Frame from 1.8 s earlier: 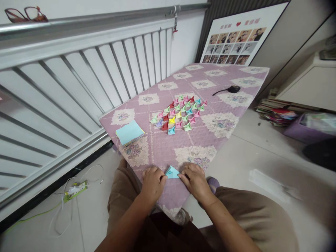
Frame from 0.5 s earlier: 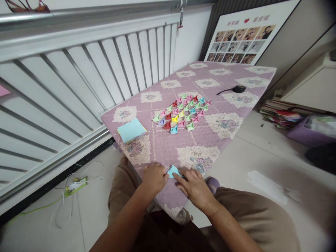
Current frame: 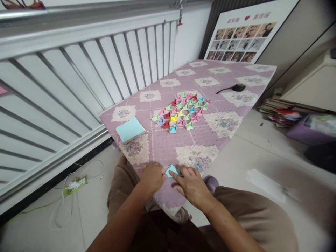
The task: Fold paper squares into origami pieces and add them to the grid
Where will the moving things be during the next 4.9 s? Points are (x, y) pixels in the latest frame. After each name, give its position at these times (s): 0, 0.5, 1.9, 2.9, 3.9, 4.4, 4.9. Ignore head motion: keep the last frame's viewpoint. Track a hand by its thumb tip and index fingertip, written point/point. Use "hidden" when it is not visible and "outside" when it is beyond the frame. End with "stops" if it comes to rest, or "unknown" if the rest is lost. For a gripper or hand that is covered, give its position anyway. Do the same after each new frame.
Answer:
left hand: (165, 175)/(162, 175) (165, 177)/(174, 170) (167, 184)/(171, 177) (165, 184)/(169, 177) (162, 184)/(167, 178) stops
right hand: (174, 184)/(170, 171) (174, 184)/(171, 172) (175, 184)/(171, 172) (173, 174)/(173, 172) (172, 173)/(175, 170) (172, 167)/(176, 167) (172, 163)/(178, 165)

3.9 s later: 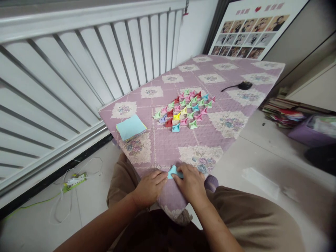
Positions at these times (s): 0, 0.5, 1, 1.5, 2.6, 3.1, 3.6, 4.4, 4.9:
light blue folded origami paper: (173, 172) (172, 173) (172, 173) (175, 173) (174, 171) (175, 170) (177, 167) (191, 159) (193, 158)
left hand: (164, 185)/(169, 179) (164, 185)/(169, 179) (164, 185)/(168, 181) (166, 184)/(173, 177) (169, 177)/(168, 176) (170, 175)/(168, 175) (174, 169)/(173, 172) (182, 166)/(183, 163) (191, 166)/(190, 163)
right hand: (175, 174)/(178, 171) (175, 168)/(179, 168) (175, 163)/(181, 166) (181, 178)/(178, 173) (178, 177)/(176, 173) (178, 176)/(178, 175) (180, 168)/(179, 170) (196, 161)/(194, 164) (196, 161)/(194, 163)

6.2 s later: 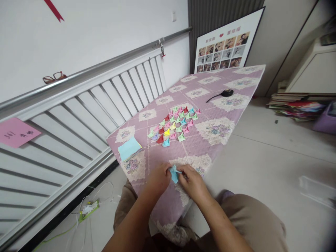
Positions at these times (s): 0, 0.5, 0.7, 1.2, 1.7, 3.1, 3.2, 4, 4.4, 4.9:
light blue folded origami paper: (174, 174) (173, 175) (173, 174) (177, 174) (178, 177) (183, 177) (183, 178) (170, 178) stops
left hand: (168, 171)/(173, 168) (168, 171)/(170, 175) (168, 170)/(169, 174) (173, 174)/(179, 173) (176, 177)/(176, 179) (181, 183)/(182, 185) (181, 184)/(182, 186) (170, 185)/(170, 189) (171, 190)/(168, 187) (166, 183)/(167, 178)
right hand: (181, 174)/(176, 172) (180, 177)/(173, 176) (179, 179)/(172, 176) (179, 178)/(181, 182) (179, 175)/(181, 182) (185, 168)/(187, 176) (185, 168)/(187, 176) (173, 172)/(173, 170) (172, 175)/(172, 175) (173, 176)/(171, 174)

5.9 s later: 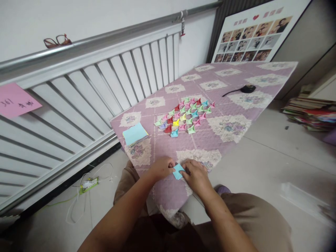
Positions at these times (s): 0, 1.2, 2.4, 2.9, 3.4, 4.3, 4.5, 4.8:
light blue folded origami paper: (178, 172) (178, 171) (178, 171) (178, 171) (178, 171) (175, 170) (173, 173) (173, 177)
left hand: (172, 170)/(174, 168) (175, 171)/(174, 171) (170, 182)/(178, 175) (174, 174)/(173, 175) (173, 170)/(173, 168) (169, 170)/(172, 169) (169, 173)/(169, 174) (169, 181)/(168, 180)
right hand: (183, 170)/(183, 169) (183, 171)/(183, 173) (184, 180)/(181, 174) (182, 174)/(185, 169) (183, 173)/(185, 171) (180, 170)/(179, 171) (177, 172)/(177, 174) (177, 180)/(176, 181)

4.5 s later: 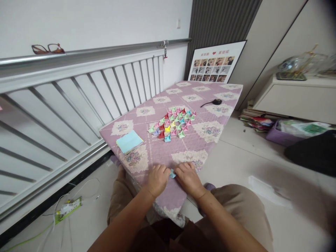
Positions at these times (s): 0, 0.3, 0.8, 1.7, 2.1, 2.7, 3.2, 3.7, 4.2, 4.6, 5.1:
light blue folded origami paper: (172, 174) (172, 178) (171, 177) (170, 176) (171, 176) (170, 177) (171, 177) (171, 177) (171, 177) (171, 179) (172, 182)
left hand: (168, 174)/(168, 175) (169, 182)/(168, 181) (167, 180)/(165, 183) (167, 177)/(165, 180) (167, 177)/(164, 180) (168, 178)/(164, 179) (167, 178)/(164, 179) (168, 180)/(163, 180) (168, 179)/(166, 178) (168, 183)/(166, 180) (168, 180)/(168, 181)
right hand: (176, 172)/(175, 174) (176, 179)/(175, 180) (175, 177)/(177, 181) (174, 174)/(179, 179) (174, 174)/(179, 179) (174, 174)/(178, 177) (177, 174)/(181, 167) (178, 175)/(184, 163) (178, 175)/(181, 167) (177, 180)/(176, 179) (176, 179)/(176, 182)

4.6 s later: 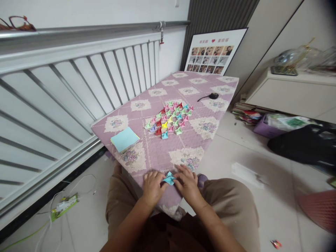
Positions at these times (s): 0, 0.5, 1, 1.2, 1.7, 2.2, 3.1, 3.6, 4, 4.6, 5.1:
left hand: (166, 182)/(165, 179) (167, 180)/(166, 180) (165, 175)/(166, 177) (166, 176)/(166, 179) (165, 178)/(165, 179) (163, 183)/(165, 179) (165, 177)/(164, 177) (164, 174)/(164, 175) (163, 173)/(164, 172) (163, 177)/(166, 176) (163, 176)/(167, 175)
right hand: (175, 179)/(174, 178) (175, 178)/(174, 180) (175, 174)/(174, 177) (174, 176)/(174, 179) (172, 177)/(172, 179) (174, 184)/(171, 179) (170, 176)/(169, 176) (170, 172)/(170, 174) (170, 170)/(170, 173) (171, 171)/(170, 172) (171, 174)/(169, 175)

